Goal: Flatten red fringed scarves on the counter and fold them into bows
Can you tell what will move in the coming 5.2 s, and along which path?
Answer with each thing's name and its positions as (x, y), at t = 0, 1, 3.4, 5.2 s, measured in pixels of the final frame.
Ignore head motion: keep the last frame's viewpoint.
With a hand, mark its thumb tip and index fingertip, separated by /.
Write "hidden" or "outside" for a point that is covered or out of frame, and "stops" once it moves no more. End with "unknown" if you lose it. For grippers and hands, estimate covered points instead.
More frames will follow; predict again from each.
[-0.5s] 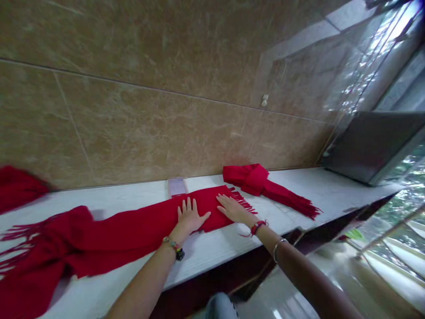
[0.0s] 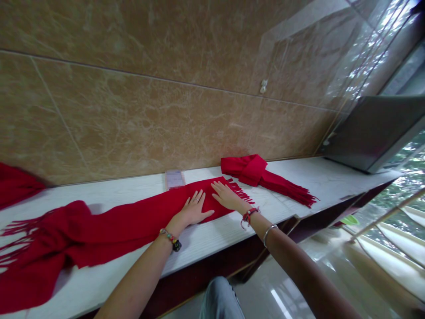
right hand: (215, 195)/(212, 186) (221, 186)/(218, 180) (137, 245)/(130, 232) (143, 238)/(135, 239)

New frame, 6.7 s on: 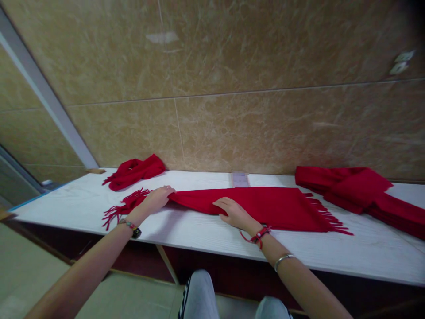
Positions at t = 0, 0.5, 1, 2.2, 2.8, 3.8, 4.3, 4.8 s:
left hand: (165, 197)/(175, 195) (156, 197)/(165, 197) (153, 200)/(159, 199) unknown
right hand: (220, 215)/(212, 204) (217, 220)/(211, 206) (221, 211)/(213, 205) (224, 206)/(218, 204) (211, 211)/(207, 212) (207, 212)/(203, 214) stops

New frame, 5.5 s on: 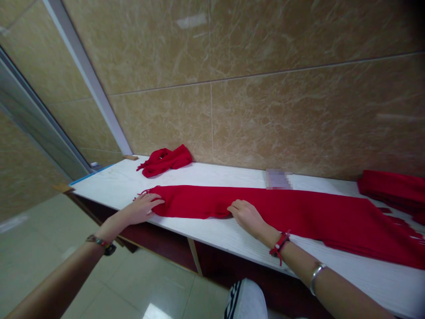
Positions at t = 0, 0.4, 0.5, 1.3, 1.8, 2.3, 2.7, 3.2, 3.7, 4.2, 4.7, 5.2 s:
left hand: (154, 209)/(164, 202) (184, 207)/(194, 201) (184, 204)/(193, 201) (167, 198)/(176, 196) (164, 199)/(171, 199) (156, 179)/(162, 180) (159, 174)/(165, 176) (161, 161)/(168, 161) (159, 151)/(167, 152) (153, 189)/(159, 193) (184, 196)/(185, 187) (195, 207)/(199, 202)
right hand: (232, 212)/(229, 213) (238, 203)/(231, 203) (237, 201)/(230, 200) (227, 198)/(223, 200) (208, 205)/(206, 206) (218, 188)/(214, 189) (223, 189)/(217, 188) (230, 178)/(226, 175) (223, 189)/(217, 186) (216, 205)/(217, 192) (222, 210)/(223, 197) (235, 213)/(231, 202)

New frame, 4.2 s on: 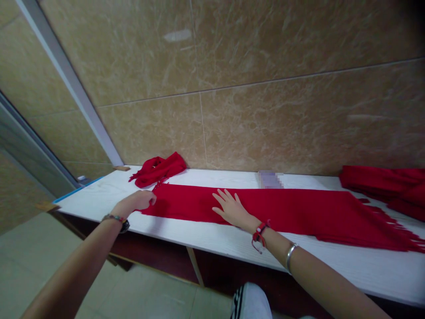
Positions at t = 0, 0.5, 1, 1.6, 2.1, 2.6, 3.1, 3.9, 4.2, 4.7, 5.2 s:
left hand: (148, 200)/(154, 204) (181, 204)/(181, 195) (192, 215)/(196, 209) (176, 208)/(181, 207) (171, 205)/(177, 204) (166, 214)/(169, 215) (197, 206)/(198, 198) (221, 198)/(218, 189) (220, 198)/(217, 189) (216, 197)/(215, 188) unknown
right hand: (214, 211)/(214, 197) (219, 215)/(219, 202) (232, 217)/(228, 206) (239, 223)/(233, 219) (242, 217)/(237, 217) (242, 227)/(239, 229) (238, 238)/(228, 220) (242, 211)/(240, 198) (304, 213)/(297, 203) (292, 197)/(288, 187) (343, 199)/(340, 186)

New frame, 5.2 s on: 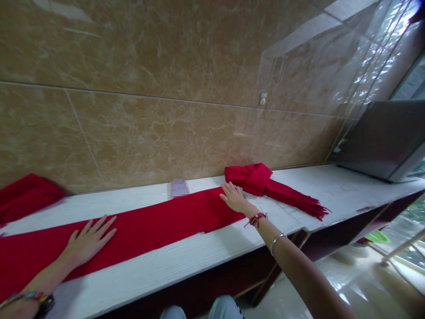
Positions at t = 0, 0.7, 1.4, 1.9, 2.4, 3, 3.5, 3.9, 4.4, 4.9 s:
long red fringed scarf: (133, 233) (133, 233) (133, 233) (133, 233) (133, 233) (120, 245) (114, 248) (117, 248) (115, 249) (112, 250)
right hand: (220, 196)/(220, 187) (222, 196)/(223, 188) (118, 236)/(123, 222) (120, 237)/(123, 224) (110, 244)/(107, 238) outside outside outside outside outside

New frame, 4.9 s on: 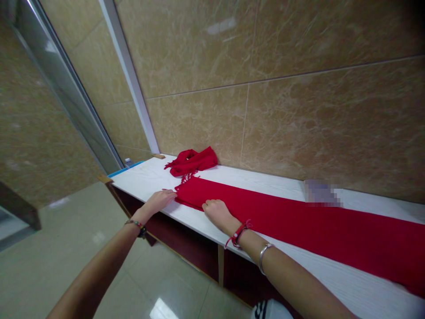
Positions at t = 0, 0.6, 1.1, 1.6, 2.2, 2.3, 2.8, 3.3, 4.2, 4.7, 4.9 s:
long red fringed scarf: (270, 216) (270, 216) (269, 216) (269, 216) (276, 213) (276, 213) (276, 213) (276, 213) (276, 213) (278, 211) (280, 209)
left hand: (173, 198)/(177, 198) (174, 199)/(180, 199) (179, 199)/(183, 201) (198, 192)/(200, 186) (209, 189)/(207, 182) (207, 189)/(205, 181) (271, 202)/(268, 191) unknown
right hand: (206, 210)/(205, 210) (206, 213)/(205, 215) (205, 211)/(205, 213) (204, 216)/(203, 202) (231, 201)/(232, 191) (250, 204)/(251, 194) (328, 220)/(326, 204) outside outside outside outside

